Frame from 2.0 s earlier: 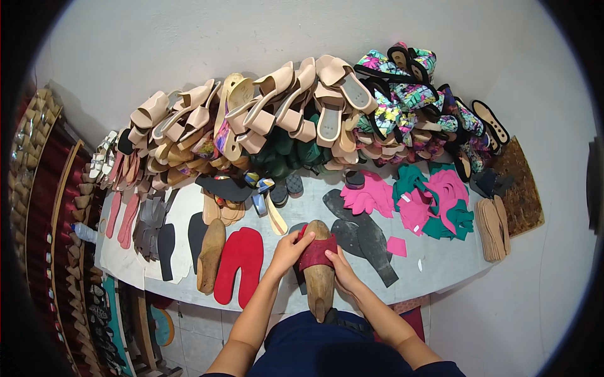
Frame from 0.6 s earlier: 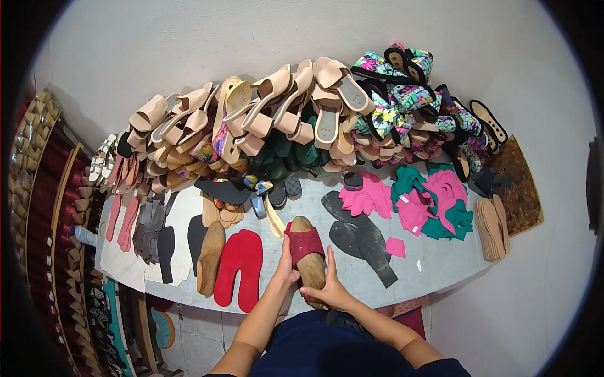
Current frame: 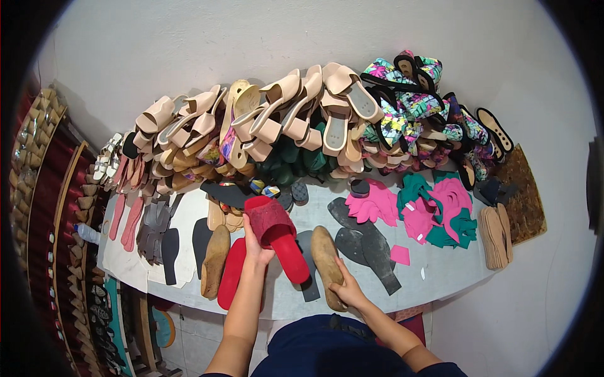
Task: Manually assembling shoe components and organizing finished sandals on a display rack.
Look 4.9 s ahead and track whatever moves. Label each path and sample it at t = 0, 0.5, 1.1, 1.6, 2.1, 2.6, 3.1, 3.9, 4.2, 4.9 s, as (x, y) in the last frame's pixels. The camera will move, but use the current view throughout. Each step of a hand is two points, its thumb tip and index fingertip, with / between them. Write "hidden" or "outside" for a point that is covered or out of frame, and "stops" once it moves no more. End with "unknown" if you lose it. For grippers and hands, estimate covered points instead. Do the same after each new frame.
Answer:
red slide sandal: (278, 238) (310, 250) (325, 245) (321, 247) (322, 246) (317, 245) (317, 245) (318, 246) (326, 240) (322, 242)
wooden shoe last: (327, 266) (329, 299) stops
left hand: (242, 213)/(276, 206) (277, 222)/(313, 216) (309, 249)/(310, 246) (309, 253)/(309, 250) (316, 251)/(318, 250) (308, 245)/(310, 245) (309, 245)/(313, 245) (310, 247)/(315, 248) (319, 241)/(323, 242) (315, 242)/(320, 241)
right hand: (329, 286)/(336, 257) (318, 260)/(318, 247) (332, 248)/(329, 240) (328, 252)/(327, 244) (328, 257)/(330, 248) (337, 246)/(340, 240) (340, 245)/(341, 237) (336, 249)/(333, 249) (338, 248)/(335, 248) (341, 245)/(341, 242)

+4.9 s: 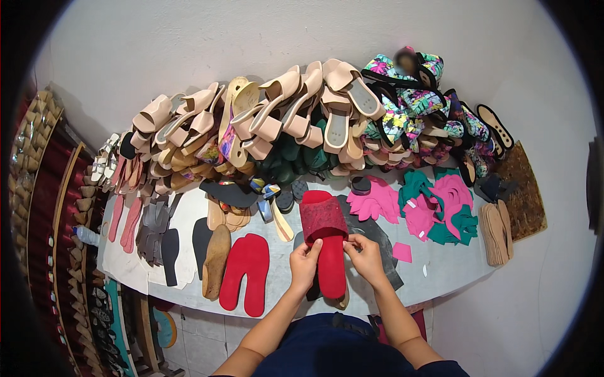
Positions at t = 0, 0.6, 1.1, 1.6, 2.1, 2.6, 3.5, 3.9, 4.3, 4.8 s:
red slide sandal: (326, 240) (333, 244) (341, 250) (339, 261) (335, 261) (318, 268) (309, 267) (298, 249) (312, 236) (315, 245)
left hand: (318, 241)/(324, 239) (327, 246)/(328, 244) (336, 257)/(335, 249) (311, 243)/(317, 234) (316, 236)/(321, 239) (289, 228)/(322, 232) (271, 242)/(310, 237) (258, 229)/(294, 218) (274, 234)/(291, 226) (300, 254)/(319, 246)
right hand: (344, 244)/(344, 241) (343, 249)/(340, 243) (348, 243)/(349, 231) (347, 254)/(344, 245) (339, 254)/(335, 246) (324, 259)/(321, 250) (313, 287)/(334, 257) (308, 291)/(326, 255) (322, 271)/(330, 248) (347, 237)/(344, 227)

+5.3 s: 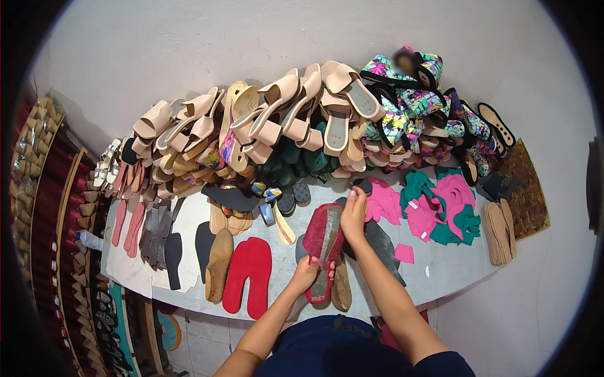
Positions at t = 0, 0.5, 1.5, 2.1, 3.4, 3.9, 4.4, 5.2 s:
red slide sandal: (323, 250) (327, 251) (309, 247) (304, 245) (314, 249) (314, 244) (261, 243) (266, 257)
wooden shoe last: (341, 279) (341, 279) (341, 279) (341, 279) (341, 279) (341, 279) (341, 279) (343, 263)
black rubber outsole: hidden hidden (362, 250) (372, 233) (329, 244) (363, 228) (384, 244) (375, 255)
left hand: (319, 261)/(332, 263) (304, 246)/(335, 256) (282, 243)/(317, 250) (276, 243)/(312, 245) (297, 247)/(321, 241) (285, 245)/(324, 244) (235, 250)/(271, 245) (241, 258)/(275, 254)
right hand: (353, 194)/(356, 188) (342, 214)/(352, 202) (353, 232)/(365, 212) (381, 224)/(379, 226) (340, 232)/(341, 219) (376, 222)/(377, 206) (394, 234)/(396, 223) (344, 271)/(340, 252)

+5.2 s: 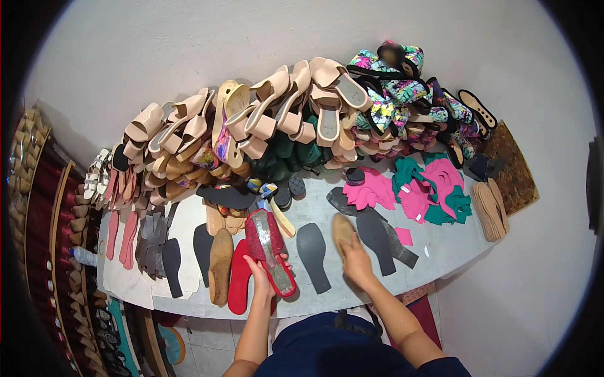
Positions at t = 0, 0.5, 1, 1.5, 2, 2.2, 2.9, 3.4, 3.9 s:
red slide sandal: (269, 251) (264, 249) (254, 251) (241, 241) (241, 239) (237, 249) (247, 252) (244, 253) (242, 253)
dark grey rubber outsole: (312, 254) (315, 250) (284, 254) (249, 239) (246, 238) (239, 244) (251, 251) stops
left hand: (243, 254)/(277, 247) (237, 248)/(274, 249) (231, 250)/(264, 253) (229, 251)/(253, 247) (227, 249)/(248, 244) (218, 246)/(253, 246) (229, 252)/(266, 264) stops
right hand: (346, 258)/(341, 240) (310, 263)/(323, 242) (290, 264)/(289, 247) (236, 260)/(250, 243) (231, 255)/(244, 238) (249, 241)/(248, 236) (240, 207)/(247, 209) (245, 201)/(255, 206) (239, 204)/(250, 205)

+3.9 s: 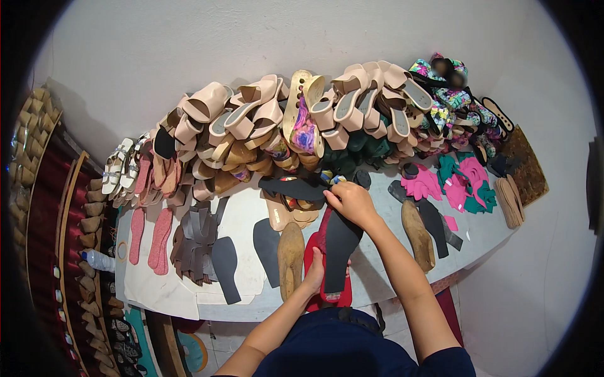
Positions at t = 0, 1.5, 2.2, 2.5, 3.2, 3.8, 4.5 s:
red slide sandal: (327, 245) (335, 240) (331, 259) (336, 243) (339, 241) (324, 233) (309, 228)
dark grey rubber outsole: (340, 241) (351, 241) (335, 244) (348, 247) (349, 243) (334, 229) (312, 219)
left hand: (312, 245)/(346, 254) (343, 280)/(352, 261) (337, 272)/(339, 247) (339, 283)/(348, 252) (338, 281)/(337, 263) (323, 252)/(336, 243) (316, 243)/(323, 241)
right hand: (327, 195)/(336, 196) (358, 181)/(353, 200) (321, 223)/(323, 205) (355, 195)/(347, 214) (357, 188)/(353, 209) (331, 176)/(338, 195) (364, 177)/(369, 169)

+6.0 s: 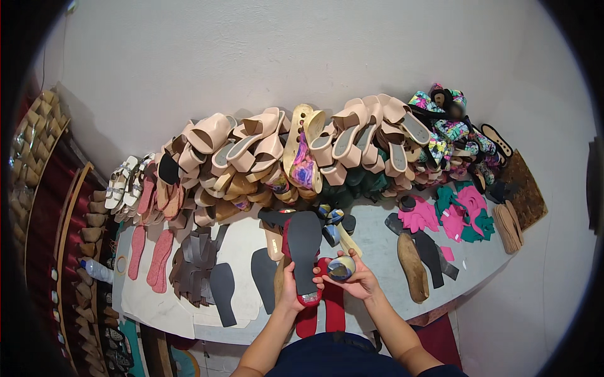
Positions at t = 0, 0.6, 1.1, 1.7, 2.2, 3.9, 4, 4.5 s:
red slide sandal: (299, 256) (293, 250) (292, 248) (294, 249) (294, 249) (286, 245) stops
patterned block heel: (341, 269) (334, 283) (331, 291) (337, 284) (333, 289) (329, 287) (329, 287) (333, 291)
left hand: (294, 262)/(314, 262) (302, 262)/(318, 267) (302, 263)/(316, 267) (306, 263)/(316, 267) (308, 262)/(317, 264) (295, 267)/(315, 264) (299, 267)/(313, 262) (304, 272)/(315, 267)
right hand: (347, 278)/(350, 257) (335, 292)/(334, 265) (330, 301)/(329, 278) (346, 291)/(333, 269) (335, 298)/(329, 277) (329, 291)/(332, 275) (330, 291)/(332, 275) (337, 290)/(337, 279)

